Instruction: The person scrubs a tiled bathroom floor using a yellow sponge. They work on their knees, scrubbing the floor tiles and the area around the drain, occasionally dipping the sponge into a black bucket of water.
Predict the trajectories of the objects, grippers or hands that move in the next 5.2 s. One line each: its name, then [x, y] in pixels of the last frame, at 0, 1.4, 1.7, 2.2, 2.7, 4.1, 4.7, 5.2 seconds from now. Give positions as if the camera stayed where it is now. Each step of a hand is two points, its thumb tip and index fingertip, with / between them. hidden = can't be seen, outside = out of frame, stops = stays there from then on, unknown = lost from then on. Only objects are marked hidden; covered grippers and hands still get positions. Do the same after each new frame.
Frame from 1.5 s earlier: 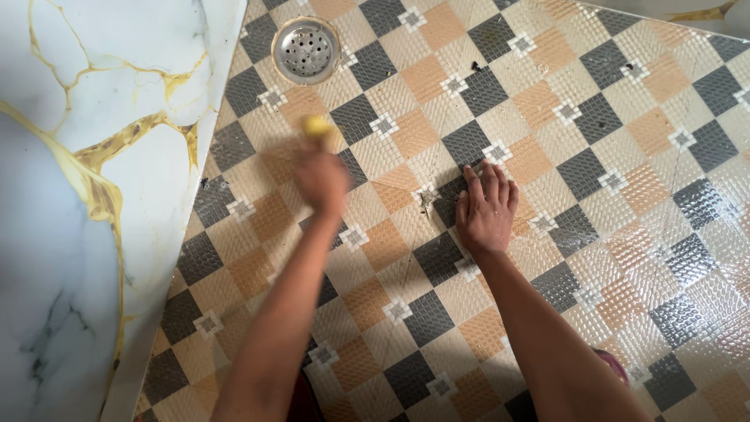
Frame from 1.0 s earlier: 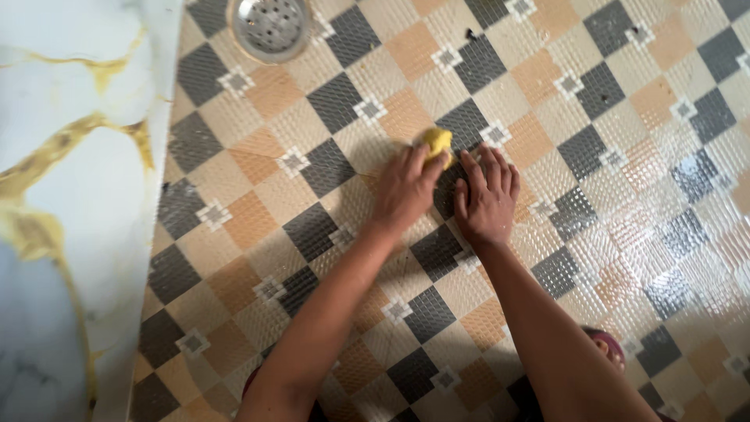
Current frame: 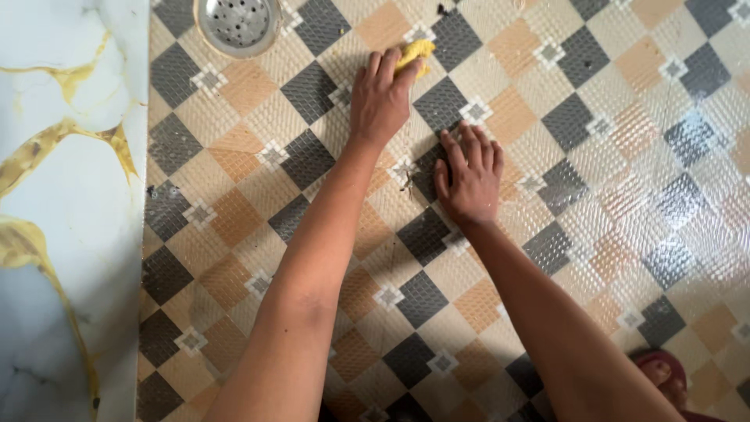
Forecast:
yellow sponge: [414, 55] [419, 151] [429, 144] [585, 107] outside [709, 50] outside [678, 32]
left hand: [406, 80]/[417, 61] [405, 185]/[396, 145] [414, 180]/[404, 139] [537, 130]/[532, 117] [392, 35]/[387, 5] [638, 63]/[675, 46] [433, 3]/outside [602, 45]/[615, 17]
right hand: [440, 163]/[447, 132] [466, 170]/[466, 146] [519, 160]/[516, 137] [612, 174]/[624, 150] [602, 155]/[617, 129] [581, 125]/[598, 98] [626, 103]/[630, 91] [619, 50]/[616, 55]

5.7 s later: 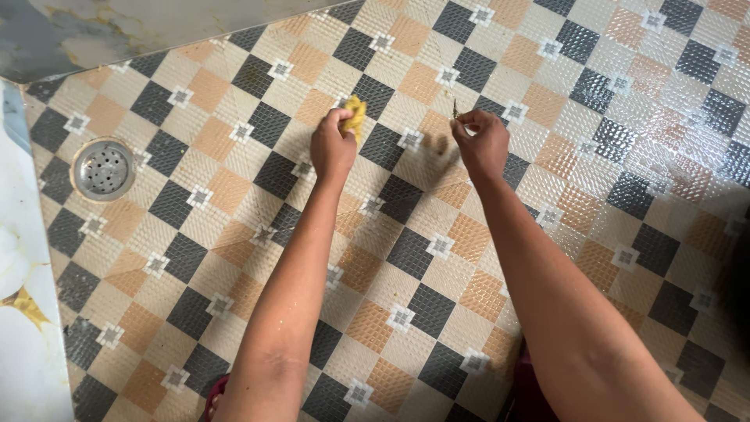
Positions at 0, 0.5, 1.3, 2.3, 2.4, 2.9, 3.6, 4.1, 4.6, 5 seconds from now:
yellow sponge: [353, 115] [348, 155] stops
left hand: [352, 131]/[351, 115] [460, 128]/[475, 105] [413, 186]/[411, 192] [395, 199]/[401, 196] [392, 199]/[399, 191] [392, 192]/[392, 198] [405, 173]/[403, 181] [362, 142]/[369, 149] [66, 92]/[77, 82] [76, 123]/[57, 102]
right hand: [452, 124]/[458, 123] [484, 145]/[494, 117] [429, 168]/[422, 150] [437, 174]/[428, 150] [438, 174]/[429, 150] [434, 169]/[424, 149] [413, 153]/[402, 139] [371, 121]/[360, 101] [346, 118]/[331, 87] [370, 117]/[361, 70]

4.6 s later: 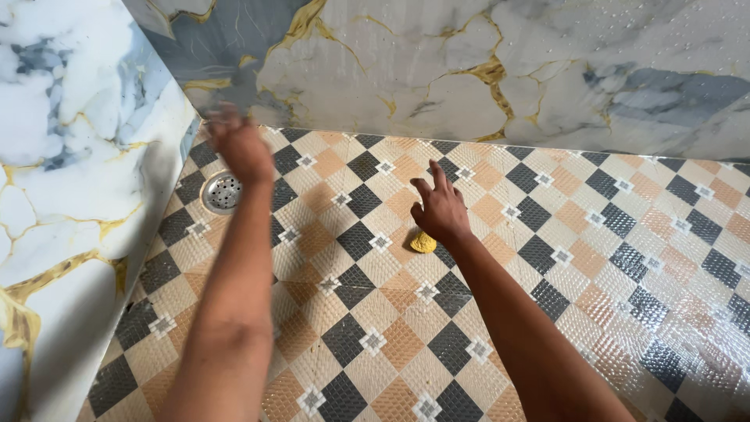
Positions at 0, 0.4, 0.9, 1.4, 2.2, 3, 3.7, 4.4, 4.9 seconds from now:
yellow sponge: [424, 240] [424, 240] [424, 240] [431, 203] [412, 208] [356, 199] [315, 223] [331, 216] [373, 196]
left hand: [246, 126]/[254, 123] [234, 146]/[232, 130] [403, 208]/[407, 192] [437, 225]/[436, 214] [406, 225]/[413, 223] [363, 208]/[363, 197] [333, 220]/[332, 218] [344, 229]/[349, 211] [388, 217]/[394, 216]
right hand: [419, 206]/[416, 181] [437, 213]/[442, 178] [440, 236]/[444, 204] [440, 279]/[446, 226] [443, 287]/[447, 223] [431, 287]/[442, 229] [429, 289]/[443, 234] [456, 265]/[468, 242] [472, 259]/[485, 239]

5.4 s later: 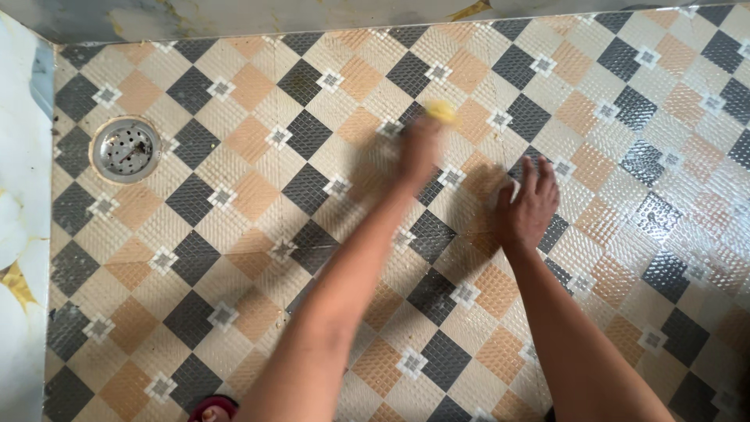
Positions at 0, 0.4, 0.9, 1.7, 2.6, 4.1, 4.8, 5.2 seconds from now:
yellow sponge: [439, 114] [337, 75] [353, 30] [181, 134] [379, 169] [407, 126] [413, 176] [303, 242]
left hand: [432, 129]/[436, 136] [336, 96]/[342, 83] [362, 39]/[362, 47] [197, 153]/[195, 148] [374, 201]/[383, 182] [424, 142]/[408, 127] [430, 202]/[430, 183] [307, 265]/[312, 246]
right hand: [511, 181]/[529, 157] [473, 180]/[483, 160] [456, 183]/[466, 164] [460, 193]/[465, 176] [442, 154]/[437, 136] [440, 149]/[430, 123] [461, 178]/[446, 143] [409, 247]/[395, 214]

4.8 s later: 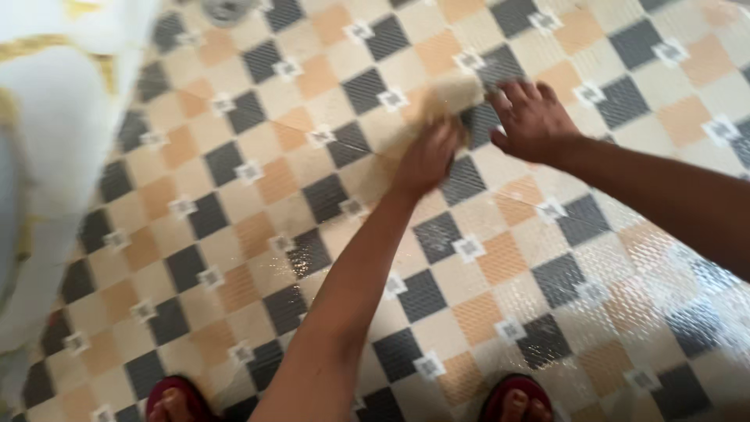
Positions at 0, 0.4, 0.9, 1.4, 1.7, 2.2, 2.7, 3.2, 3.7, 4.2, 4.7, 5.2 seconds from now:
yellow sponge: [443, 115] [321, 138] [356, 155] [357, 160] [362, 156] [344, 167] [338, 159] [190, 152] [368, 169] [132, 162] [307, 127] [278, 195]
left hand: [448, 146]/[457, 128] [317, 160]/[327, 145] [349, 175]/[358, 162] [352, 181]/[358, 168] [349, 164]/[362, 162] [325, 177]/[343, 175] [331, 169]/[333, 159] [181, 156]/[191, 152] [358, 178]/[364, 167] [135, 167]/[123, 162] [315, 144]/[312, 132] [285, 215]/[284, 201]
right hand: [486, 132]/[487, 91] [406, 176]/[407, 141] [382, 192]/[387, 168] [382, 196]/[386, 171] [383, 194]/[388, 169] [381, 197]/[386, 172] [384, 195]/[389, 171] [385, 195]/[390, 172] [384, 193]/[390, 170] [384, 193]/[388, 168] [374, 202]/[380, 186] [317, 203]/[316, 181]

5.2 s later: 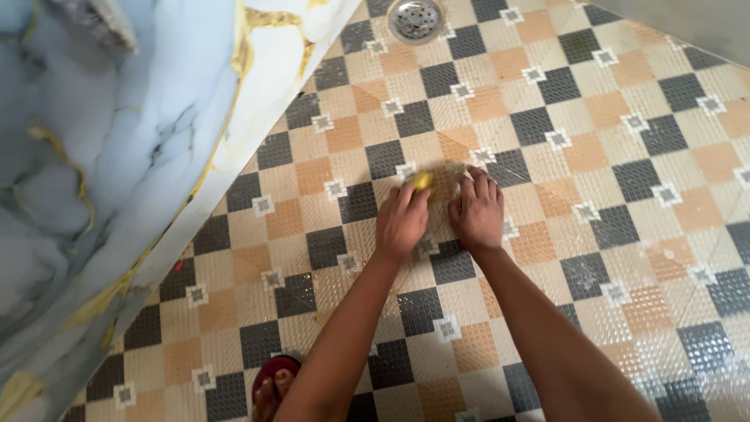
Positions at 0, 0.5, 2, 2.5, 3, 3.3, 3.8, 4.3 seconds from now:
yellow sponge: [421, 182] [408, 194] [386, 186] [384, 178] [382, 171] [403, 177] [334, 164] [404, 190]
left hand: [422, 202]/[426, 188] [411, 216]/[409, 202] [377, 196]/[381, 192] [379, 191]/[385, 182] [379, 184]/[374, 178] [403, 198]/[398, 182] [332, 187]/[335, 167] [392, 213]/[404, 197]
right hand: [456, 197]/[461, 175] [446, 201]/[447, 180] [449, 217]/[454, 196] [450, 217]/[454, 198] [450, 216]/[456, 195] [450, 216]/[464, 190] stops

